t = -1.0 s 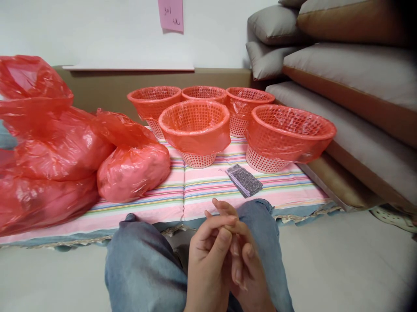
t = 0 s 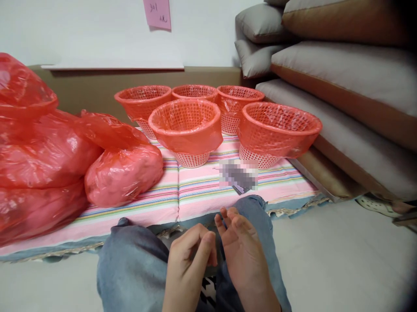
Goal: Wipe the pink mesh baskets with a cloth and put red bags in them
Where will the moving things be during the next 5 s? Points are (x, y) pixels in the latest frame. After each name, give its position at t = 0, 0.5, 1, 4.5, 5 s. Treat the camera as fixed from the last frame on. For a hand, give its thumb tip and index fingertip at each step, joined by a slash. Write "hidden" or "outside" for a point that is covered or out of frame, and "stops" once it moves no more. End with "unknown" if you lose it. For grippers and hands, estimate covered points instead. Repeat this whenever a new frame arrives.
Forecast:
left hand: (213, 230)/(214, 260) (215, 233)/(217, 226) (211, 225)/(220, 223) (151, 222)/(151, 229) (152, 223)/(152, 230)
right hand: (236, 218)/(233, 218) (223, 222)/(220, 224) (214, 223)/(213, 234) unknown

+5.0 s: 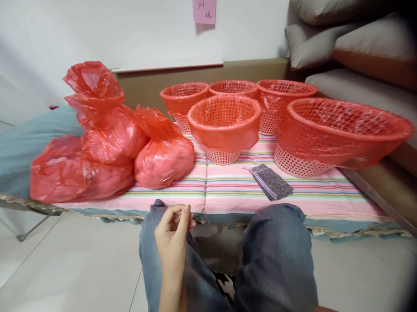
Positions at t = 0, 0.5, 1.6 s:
left hand: (190, 206)/(189, 212) (227, 238)/(227, 233) (256, 223)/(247, 246)

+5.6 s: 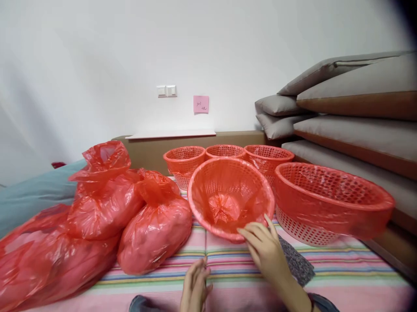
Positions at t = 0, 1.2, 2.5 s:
pink mesh basket: (229, 201) (242, 231) (245, 233)
red plastic liner bag: (229, 199) (245, 226) (255, 228)
left hand: (203, 270)/(199, 261) (193, 262)/(196, 253) (256, 269)/(259, 288)
right hand: (249, 234)/(238, 230) (291, 274)/(309, 246) (279, 254)/(270, 258)

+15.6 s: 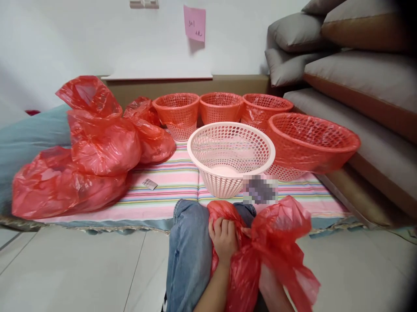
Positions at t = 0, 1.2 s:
left hand: (231, 227)/(235, 225) (256, 272)/(243, 214)

